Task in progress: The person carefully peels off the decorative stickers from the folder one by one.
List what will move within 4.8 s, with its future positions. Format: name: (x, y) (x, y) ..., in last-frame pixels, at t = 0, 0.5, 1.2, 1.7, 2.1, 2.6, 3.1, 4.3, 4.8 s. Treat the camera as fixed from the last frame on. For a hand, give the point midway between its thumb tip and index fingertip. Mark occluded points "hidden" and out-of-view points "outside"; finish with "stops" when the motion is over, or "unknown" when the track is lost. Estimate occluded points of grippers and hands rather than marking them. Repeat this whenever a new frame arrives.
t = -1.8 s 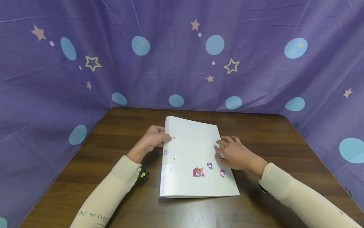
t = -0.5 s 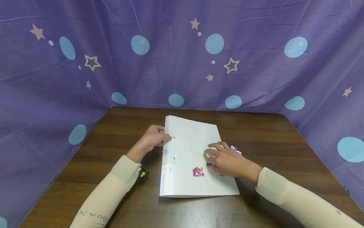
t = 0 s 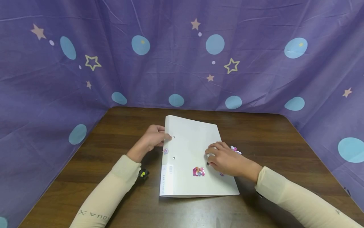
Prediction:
small blue sticker: (208, 164) (209, 161) (222, 146) (225, 150) hidden hidden hidden hidden hidden
small pink sticker: (222, 174) (222, 174) (222, 174) (222, 174) (222, 174) (222, 174) (222, 174) (220, 171) (224, 166)
right hand: (205, 164) (208, 162) (220, 148) (225, 149) (225, 151) (225, 153) (218, 162) (216, 172) (218, 170)

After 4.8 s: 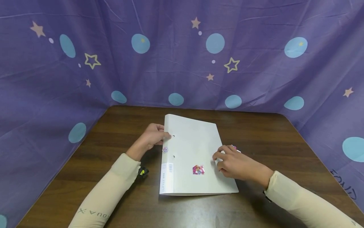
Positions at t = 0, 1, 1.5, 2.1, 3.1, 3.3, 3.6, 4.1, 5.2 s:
small pink sticker: (223, 165) (229, 155) hidden hidden hidden hidden hidden hidden hidden
right hand: (217, 169) (228, 154) (232, 147) (231, 156) (211, 158) (207, 160) (203, 163) (201, 163) (196, 165)

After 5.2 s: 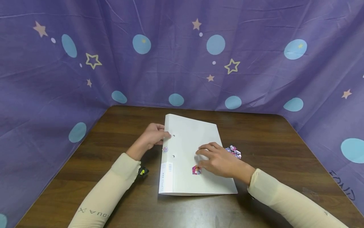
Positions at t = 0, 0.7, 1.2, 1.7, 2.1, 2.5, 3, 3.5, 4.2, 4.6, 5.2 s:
large pink cartoon sticker: (197, 170) (196, 169) (195, 158) (208, 147) (223, 143) (231, 142) (233, 147) (231, 149) hidden hidden hidden
right hand: (196, 165) (196, 164) (197, 159) (208, 148) (223, 142) (231, 141) (231, 147) (230, 150) (225, 148) (221, 144) (203, 147)

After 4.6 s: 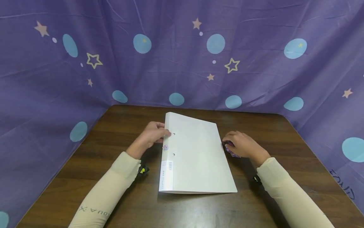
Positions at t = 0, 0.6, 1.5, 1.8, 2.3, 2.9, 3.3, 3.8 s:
white folder: (195, 155) (195, 154) (195, 152) (196, 150) (196, 144) (195, 141) stops
small round purple sticker: (166, 147) (166, 147) (169, 138) (171, 134) (175, 125) (173, 121) stops
left hand: (165, 131) (166, 129) (166, 126) (167, 120) (172, 119) stops
right hand: (221, 144) (203, 146) (196, 146) (196, 144) (196, 139) (195, 133) (185, 120) (175, 119)

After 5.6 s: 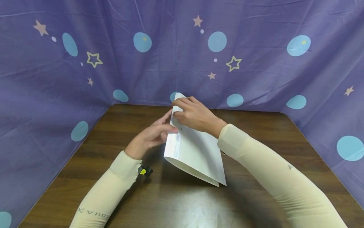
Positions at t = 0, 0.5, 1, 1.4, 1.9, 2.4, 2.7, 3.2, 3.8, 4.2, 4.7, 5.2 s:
small round purple sticker: (182, 118) (196, 115) (209, 113) (222, 120) (229, 129) hidden hidden hidden hidden hidden hidden hidden
right hand: (172, 117) (182, 114) (208, 112) (220, 118) (227, 128) (228, 136) (228, 138) (229, 140) (228, 139) (223, 134) (216, 131) (203, 129)

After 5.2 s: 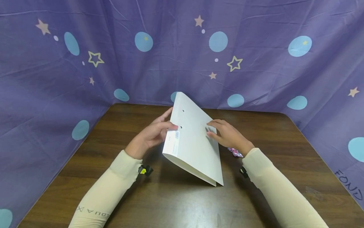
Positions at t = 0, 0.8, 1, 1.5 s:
right hand: (203, 129) (191, 127) stops

